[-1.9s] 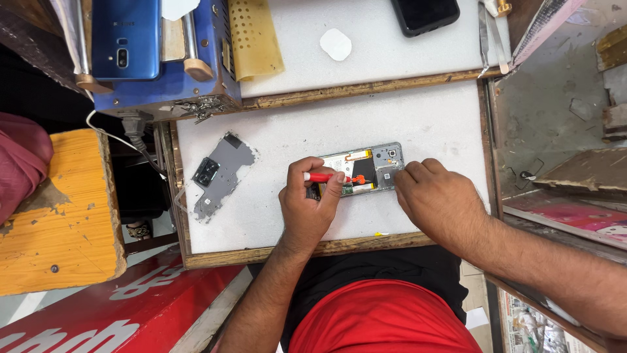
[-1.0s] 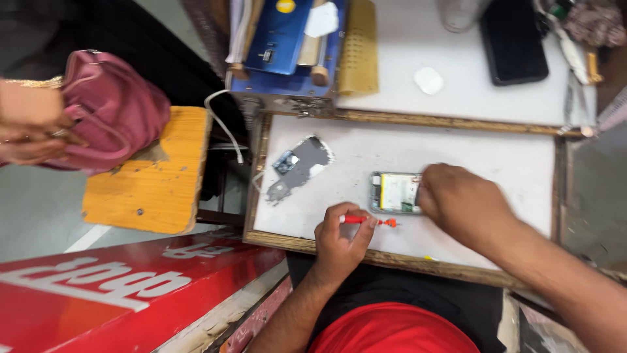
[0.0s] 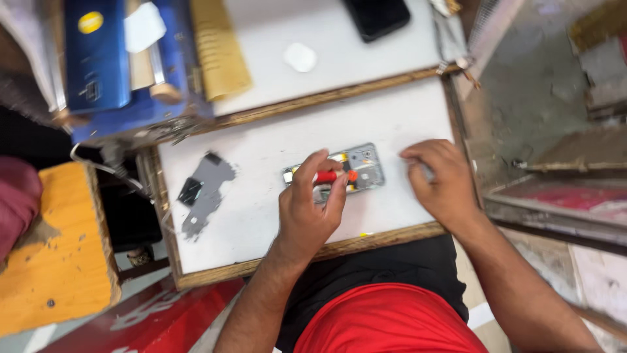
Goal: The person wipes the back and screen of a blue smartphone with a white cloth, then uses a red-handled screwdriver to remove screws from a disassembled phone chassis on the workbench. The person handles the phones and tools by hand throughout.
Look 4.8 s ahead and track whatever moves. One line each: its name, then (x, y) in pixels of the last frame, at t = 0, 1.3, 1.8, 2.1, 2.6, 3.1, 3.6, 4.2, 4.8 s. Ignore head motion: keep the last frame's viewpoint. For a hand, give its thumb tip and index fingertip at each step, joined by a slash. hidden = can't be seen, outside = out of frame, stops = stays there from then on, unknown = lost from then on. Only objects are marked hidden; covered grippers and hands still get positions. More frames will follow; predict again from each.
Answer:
red-handled screwdriver: (331, 176) hidden hidden hidden hidden hidden (335, 161) (254, 219) (244, 224)
left hand: (344, 178)/(322, 153) (390, 153)/(397, 131) (383, 148)/(409, 124) (393, 153)/(392, 127) (384, 156)/(409, 132) (377, 158)/(397, 133) (344, 158)/(322, 139) (264, 217)/(230, 212) (249, 220)/(217, 217)
right hand: (414, 165)/(405, 155) (396, 178)/(394, 154) (397, 179)/(391, 159) (394, 179)/(388, 160) (395, 178)/(391, 160) (391, 176)/(388, 158) (385, 170)/(384, 159) (384, 169)/(378, 161) (385, 166)/(377, 156)

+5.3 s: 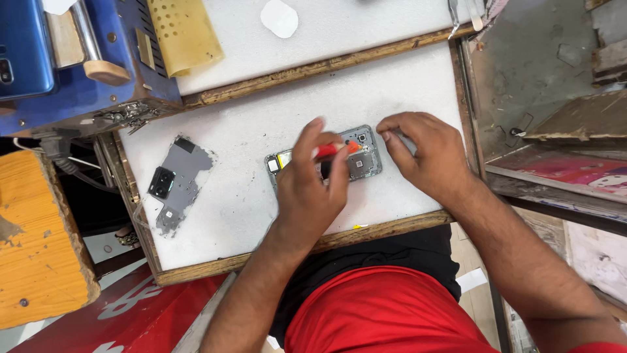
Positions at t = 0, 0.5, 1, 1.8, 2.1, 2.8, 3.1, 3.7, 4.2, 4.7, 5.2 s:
red-handled screwdriver: (334, 149) (350, 141) (374, 144) (307, 155) (293, 159) (348, 124) (360, 124) hidden hidden hidden hidden
left hand: (343, 153)/(315, 126) (357, 144)/(338, 114) (385, 142)/(399, 121) (321, 151)/(294, 133) (305, 157)/(277, 142) (363, 124)/(348, 92) (371, 124)/(362, 90) (385, 126)/(403, 103) (377, 131)/(391, 111) (373, 125)/(382, 98) (348, 132)/(351, 108)
right hand: (385, 134)/(381, 125) (382, 139)/(381, 132) (379, 147)/(380, 133) (369, 153)/(361, 141) (365, 138)/(364, 137) (371, 144)/(368, 121) (373, 144)/(374, 122) (377, 146)/(377, 130) (372, 143)/(371, 125) (368, 140)/(366, 121) (352, 134)/(353, 110)

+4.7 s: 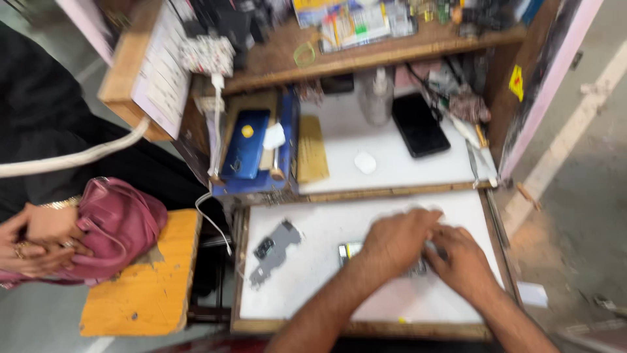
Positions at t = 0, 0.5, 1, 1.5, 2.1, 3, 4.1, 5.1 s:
red-handled screwdriver: hidden hidden hidden hidden (337, 247) (287, 280) (281, 285) (327, 267)
left hand: (430, 235)/(436, 217) (412, 239)/(416, 223) (429, 236)/(436, 225) (432, 230)/(434, 218) (345, 246)/(325, 234) (291, 277)/(271, 271) (284, 284)/(258, 275) (335, 269)/(310, 249)
right hand: (429, 256)/(429, 241) (418, 253)/(420, 234) (437, 253)/(437, 237) (436, 248)/(436, 232) (428, 245)/(428, 236) (428, 249)/(430, 240) (382, 248)/(386, 239) (439, 263)/(440, 233)

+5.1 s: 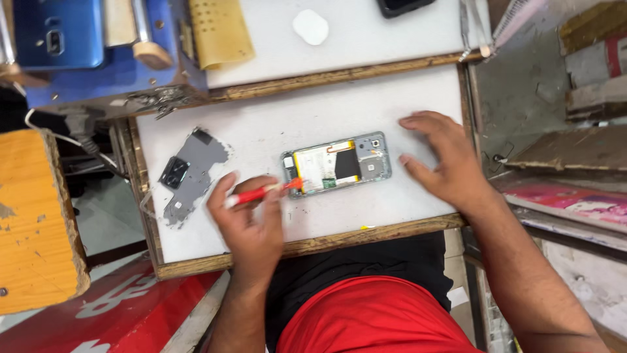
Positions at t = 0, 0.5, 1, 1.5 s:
red-handled screwdriver: (265, 192) (373, 144) (377, 143) (398, 143)
left hand: (276, 192)/(235, 173) (379, 145)/(371, 115) (381, 147)/(376, 119) (392, 150)/(405, 121)
right hand: (404, 160)/(409, 123) (391, 187)/(400, 125) stops

